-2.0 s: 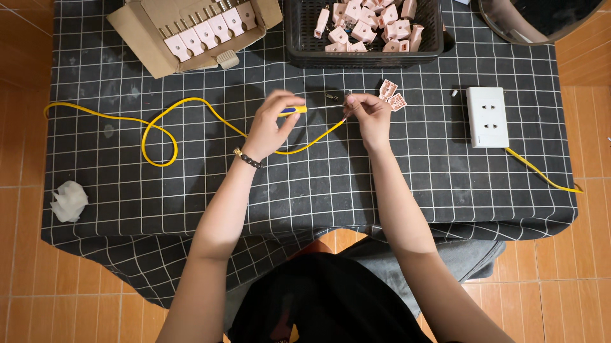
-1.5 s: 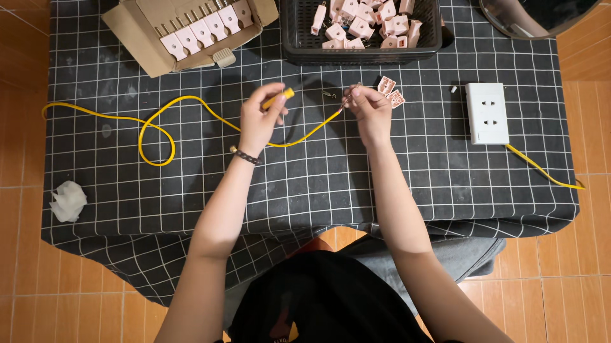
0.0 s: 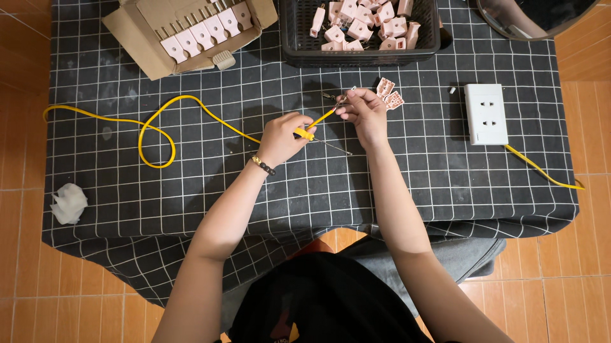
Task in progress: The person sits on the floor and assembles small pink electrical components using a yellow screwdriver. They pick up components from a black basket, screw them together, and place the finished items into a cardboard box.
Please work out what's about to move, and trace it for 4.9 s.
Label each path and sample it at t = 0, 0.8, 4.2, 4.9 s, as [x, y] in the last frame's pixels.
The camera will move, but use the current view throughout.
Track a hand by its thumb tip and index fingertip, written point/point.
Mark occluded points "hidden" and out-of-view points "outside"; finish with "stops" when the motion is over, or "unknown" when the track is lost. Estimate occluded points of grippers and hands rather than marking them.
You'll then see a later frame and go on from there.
yellow screwdriver: [308, 136] [305, 130] [329, 150] [329, 150]
left hand: [314, 130]/[316, 122] [311, 123]/[313, 110] unknown
right hand: [348, 86]/[344, 88] [345, 88]/[342, 95] [562, 178]/[572, 169] outside

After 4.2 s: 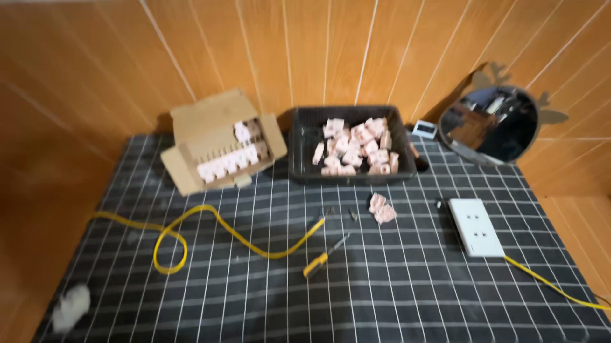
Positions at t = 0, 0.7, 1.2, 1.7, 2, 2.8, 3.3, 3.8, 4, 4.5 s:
pink plug base half: [386, 214] [386, 214] [386, 214] [394, 216] [407, 210] [354, 231] [350, 234] [348, 233] [348, 234] [352, 227]
metal plug pin: [352, 215] [352, 215] [352, 215] [352, 215] hidden hidden [337, 222] [340, 222] [340, 223] hidden
right hand: [588, 304]/[594, 292] [607, 234]/outside [433, 211]/[433, 199] [377, 213]/[396, 202] [391, 209]/[404, 196] [341, 233]/[341, 238] [337, 241]/[340, 243] [339, 237]/[344, 248] [337, 237]/[345, 248] [347, 226]/[343, 236]

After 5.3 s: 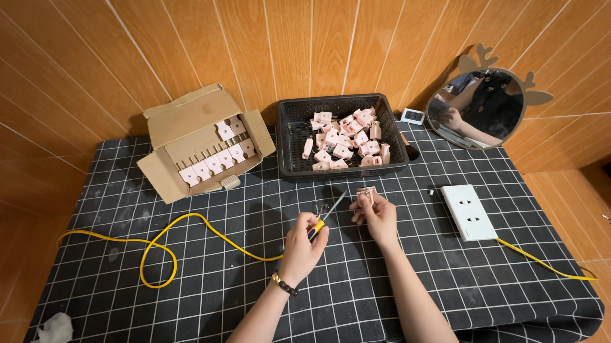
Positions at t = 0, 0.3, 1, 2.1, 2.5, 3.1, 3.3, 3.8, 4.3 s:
yellow screwdriver: [320, 223] [328, 225] [321, 223] [319, 221] [283, 210] stops
pink plug base half: [365, 195] [360, 199] [357, 201] [355, 200] [359, 200] [346, 206] [345, 205] [353, 207] [351, 212]
left hand: [325, 227]/[316, 223] [327, 227]/[329, 222] [317, 221]/[319, 225] [318, 220]/[321, 216] [283, 214]/[281, 204] [312, 230]/[326, 221] [310, 227]/[324, 218] [316, 219]/[320, 206] [323, 222]/[326, 215]
right hand: [362, 195]/[356, 193] [355, 197]/[350, 202] [353, 204]/[350, 199] [350, 206]/[352, 205] [360, 193]/[348, 194] [346, 199]/[334, 202] [346, 196]/[333, 200] [354, 198]/[339, 203] [354, 204]/[337, 210]

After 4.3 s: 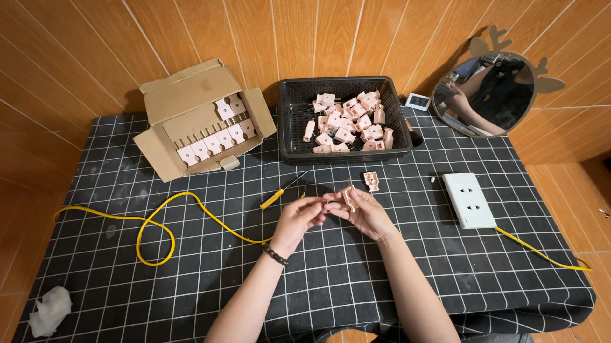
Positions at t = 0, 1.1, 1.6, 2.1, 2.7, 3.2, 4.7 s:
yellow screwdriver: [279, 193] [279, 193] [279, 193] [280, 192] [283, 183] [305, 196] [308, 204]
pink plug base half: [348, 197] [334, 209] [333, 210] [339, 197] [348, 190] stops
metal plug pin: [349, 183] [331, 201] [330, 202] [336, 188] [350, 181] [349, 183] hidden
metal plug pin: [325, 202] [324, 202] [324, 204] [330, 190] [343, 181] [343, 183] hidden
left hand: [320, 207]/[324, 200] [316, 206]/[325, 207] [315, 207]/[323, 209] [277, 205]/[281, 181] [279, 185]/[277, 178] [304, 199]/[304, 190] [306, 205]/[305, 192]
right hand: [352, 189]/[335, 195] [326, 212]/[332, 223] [325, 215]/[333, 225] [335, 197]/[328, 203] [344, 190]/[335, 190] [340, 193]/[335, 192] [340, 199]/[342, 203]

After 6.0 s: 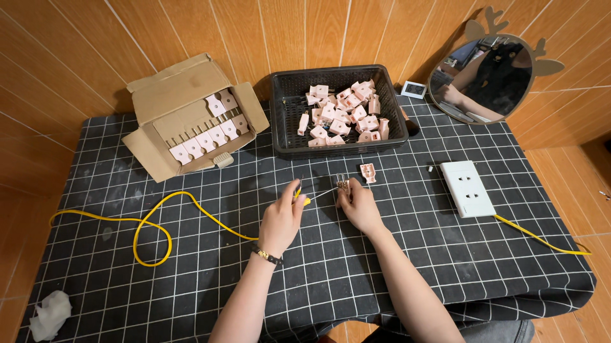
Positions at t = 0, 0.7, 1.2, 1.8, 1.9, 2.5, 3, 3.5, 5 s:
yellow screwdriver: [305, 201] [304, 198] [299, 198] [291, 190] [283, 183] [276, 190] stops
pink plug base half: [344, 186] [345, 184] [380, 170] [340, 190] [337, 192] [348, 184] [344, 185] [346, 184] [338, 195]
pink plug cover half: [368, 172] [368, 172] [366, 171] [328, 194] [324, 199] stops
left hand: [302, 198]/[298, 182] [304, 195]/[301, 182] [301, 198]/[303, 195] [291, 192]/[293, 187] [281, 189]/[285, 179] [321, 205]/[323, 201] [320, 201]/[321, 199] [320, 202]/[320, 200] [316, 197]/[317, 201]
right hand: [338, 193]/[342, 196] [337, 188]/[340, 193] [375, 170]/[377, 174] [334, 193]/[334, 195] [332, 194]/[330, 196] [342, 182]/[337, 183] [338, 185]/[334, 186] [339, 183]/[335, 185] [337, 194]/[329, 194]

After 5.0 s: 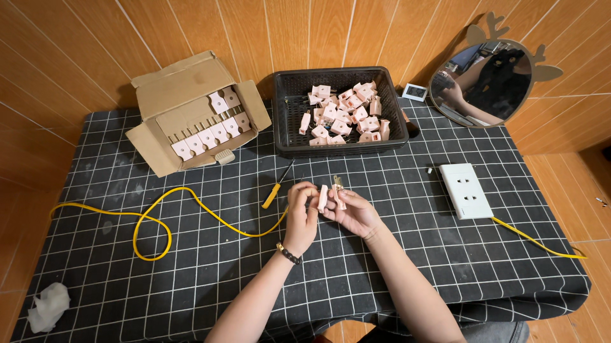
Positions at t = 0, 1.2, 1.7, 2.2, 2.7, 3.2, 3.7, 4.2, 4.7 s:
yellow screwdriver: [276, 189] [276, 189] [276, 189] [276, 189] [276, 189] [276, 189] [276, 189] [283, 186] [291, 183]
pink plug base half: [338, 194] [335, 198] [336, 193] [333, 198] [333, 196] [332, 195] [332, 195] [344, 186] [355, 177]
pink plug cover half: [323, 198] [321, 206] [315, 192] [328, 197] [331, 193] [331, 193] [332, 193] [344, 183] [355, 175]
left hand: [316, 196]/[317, 199] [326, 217]/[323, 189] [321, 205]/[312, 181] [333, 209]/[328, 185] [332, 209]/[330, 188] [330, 209]/[329, 190] [330, 208]/[330, 189] [300, 187]/[295, 170] [283, 183]/[286, 179]
right hand: [337, 193]/[329, 194] [326, 196]/[322, 200] [328, 195]/[323, 196] [333, 208]/[319, 190] [325, 198]/[319, 190] [324, 197]/[319, 191] [321, 197]/[318, 193] [337, 188]/[333, 182] [346, 179]/[347, 175]

